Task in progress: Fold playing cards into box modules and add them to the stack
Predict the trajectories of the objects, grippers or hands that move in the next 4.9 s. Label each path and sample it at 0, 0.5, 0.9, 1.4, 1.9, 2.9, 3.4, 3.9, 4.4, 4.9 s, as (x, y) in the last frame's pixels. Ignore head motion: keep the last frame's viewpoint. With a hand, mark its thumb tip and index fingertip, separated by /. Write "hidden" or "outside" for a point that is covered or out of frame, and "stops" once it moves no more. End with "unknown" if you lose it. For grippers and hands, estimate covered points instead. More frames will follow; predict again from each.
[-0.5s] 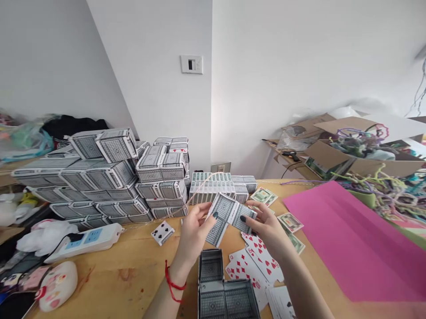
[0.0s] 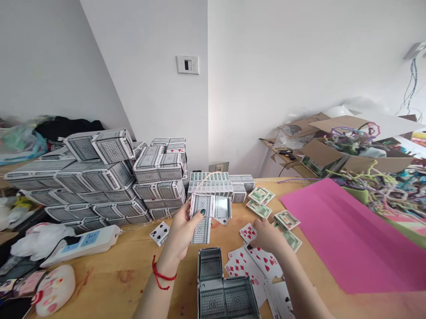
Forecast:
interlocked folded card module: (206, 214) (207, 217) (212, 217) (220, 231) (221, 231) (220, 221) (233, 221) (219, 236) stops
ten of hearts card: (256, 245) (251, 228) (266, 201) (272, 210) (262, 214) (244, 206) hidden hidden hidden hidden
left hand: (204, 211)/(204, 201) (208, 215)/(205, 203) (211, 222)/(207, 217) (213, 234)/(219, 228) (212, 231)/(221, 228) (213, 224)/(216, 220) (233, 243)/(243, 228) (208, 219)/(214, 210) (212, 225)/(220, 217) (213, 225)/(219, 218)
right hand: (254, 244)/(254, 229) (250, 225)/(255, 229) (269, 206)/(269, 206) (270, 214)/(274, 215) (262, 215)/(263, 220) (263, 202)/(252, 199) (248, 209)/(243, 209) (239, 217)/(233, 216) (239, 216)/(231, 213) (241, 215)/(239, 225)

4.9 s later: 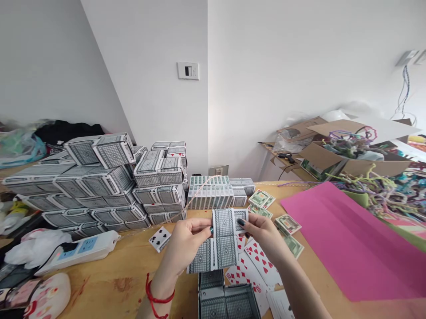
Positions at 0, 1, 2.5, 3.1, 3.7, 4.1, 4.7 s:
interlocked folded card module: (218, 242) (219, 242) (223, 236) (221, 236) (214, 226) (216, 208) (205, 218)
left hand: (214, 230)/(220, 223) (214, 228)/(223, 221) (212, 226)/(219, 223) (214, 220)/(216, 214) (206, 213)/(203, 215) (215, 221)/(213, 205) (202, 219)/(197, 208)
right hand: (242, 220)/(240, 230) (237, 220)/(244, 237) (234, 223)/(223, 221) (240, 221)/(235, 206) (235, 221)/(239, 227) (239, 226)/(238, 231) (240, 244)/(235, 230)

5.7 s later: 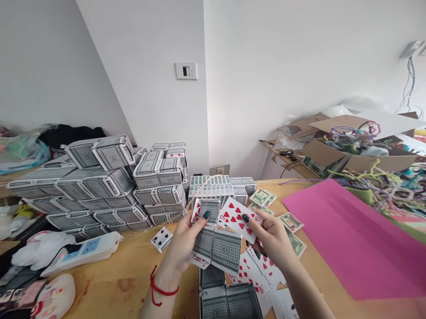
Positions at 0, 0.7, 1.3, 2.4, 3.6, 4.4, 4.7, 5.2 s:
interlocked folded card module: (213, 237) (214, 238) (227, 246) (227, 242) (223, 237) (182, 242) (187, 238) (200, 235)
ten of hearts card: (239, 219) (236, 227) (238, 231) (238, 228) (235, 222) (241, 214) (237, 218) (234, 219)
left hand: (207, 214)/(209, 208) (208, 217)/(208, 206) (221, 224)/(223, 213) (215, 222)/(217, 210) (208, 216)/(206, 214) (196, 214)/(197, 218) (200, 214)/(202, 219) (208, 214)/(209, 207)
right hand: (247, 217)/(247, 227) (239, 222)/(240, 232) (239, 223)/(238, 231) (236, 219)/(240, 233) (244, 217)/(246, 230) (256, 220)/(250, 228) (251, 227)/(241, 230) (249, 227)/(238, 234)

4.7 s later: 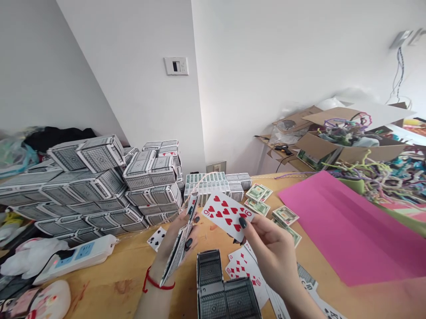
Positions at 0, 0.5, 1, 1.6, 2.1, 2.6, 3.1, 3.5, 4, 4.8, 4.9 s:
interlocked folded card module: (181, 237) (194, 234) (196, 236) (207, 234) (216, 236) (218, 235) (223, 234) (223, 236) (223, 243) stops
ten of hearts card: (228, 215) (225, 217) (225, 216) (225, 221) (225, 220) (226, 219) (230, 222) (231, 224) (234, 228) (221, 217) (221, 218)
left hand: (194, 213)/(196, 218) (201, 212)/(203, 205) (201, 211)/(202, 206) (197, 212)/(192, 207) (205, 215)/(201, 209) (206, 217)/(203, 203) (215, 226)/(215, 208) (213, 222)/(214, 207) (211, 221)/(214, 209) stops
right hand: (244, 223)/(234, 227) (242, 224)/(232, 231) (243, 222)/(235, 235) (236, 221)/(238, 240) (233, 218)/(234, 237) (231, 217)/(232, 235) (234, 226)/(233, 237) (234, 222)/(231, 217) (244, 219)/(233, 216) (227, 225)/(231, 231) (226, 232)/(230, 236)

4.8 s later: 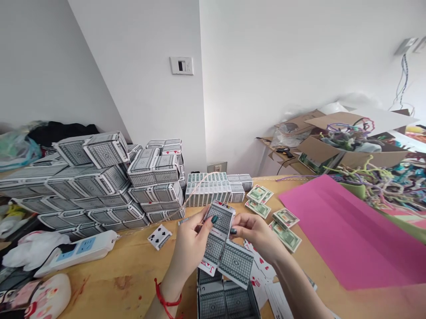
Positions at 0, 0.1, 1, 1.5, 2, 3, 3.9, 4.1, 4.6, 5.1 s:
interlocked folded card module: (223, 244) (223, 244) (225, 250) (225, 249) (217, 226) (216, 227) (199, 200) (202, 205) (207, 207) (211, 211)
ten of hearts card: (223, 216) (223, 217) hidden hidden hidden hidden (179, 193) (181, 199) (186, 198) (192, 201)
ten of hearts card: hidden hidden hidden hidden (258, 255) (258, 255) (261, 252) (260, 247) (249, 221) (238, 232)
left hand: (212, 219)/(215, 207) (212, 219)/(215, 207) (217, 225)/(222, 212) (217, 223)/(221, 210) (211, 217)/(213, 210) (213, 221)/(213, 217) (198, 217)/(197, 202) (201, 216)/(196, 199) (207, 214)/(203, 200) (214, 216)/(212, 206)
right hand: (229, 224)/(233, 231) (228, 231)/(232, 235) (240, 218)/(229, 216) (235, 222)/(226, 217) (242, 209)/(235, 206) (238, 214)/(232, 215) (262, 258)/(253, 233) (260, 236)/(255, 229) (260, 203)/(248, 203) (247, 212)/(237, 199)

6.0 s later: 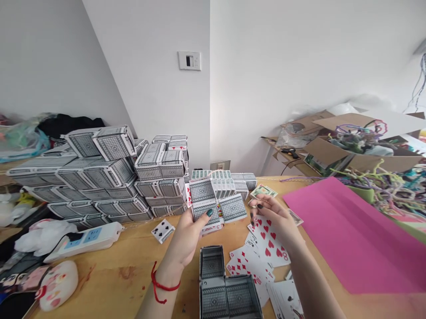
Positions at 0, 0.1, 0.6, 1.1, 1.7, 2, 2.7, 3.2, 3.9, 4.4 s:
interlocked folded card module: (212, 205) (213, 205) (216, 210) (214, 210) (216, 210) (222, 214) (230, 215) (232, 231) (226, 235) (224, 235)
ten of hearts card: (270, 240) (267, 244) (256, 257) (252, 259) (254, 258) (266, 253) (260, 269) (281, 264) (269, 269) (267, 268)
left hand: (213, 211)/(208, 196) (213, 212)/(209, 197) (215, 210)/(214, 199) (210, 207)/(194, 187) (209, 207)/(199, 187) (215, 211)/(208, 190) (226, 221)/(219, 196) (226, 224)/(228, 205) (218, 223)/(222, 204) (217, 222)/(221, 209)
right hand: (260, 205)/(260, 199) (253, 205)/(247, 202) (238, 216)/(237, 221) (235, 217)/(235, 222) (234, 218)/(234, 223) (241, 218)/(239, 197) (236, 218)/(228, 209) (251, 213)/(247, 196) (238, 218)/(233, 206) (237, 219)/(231, 206)

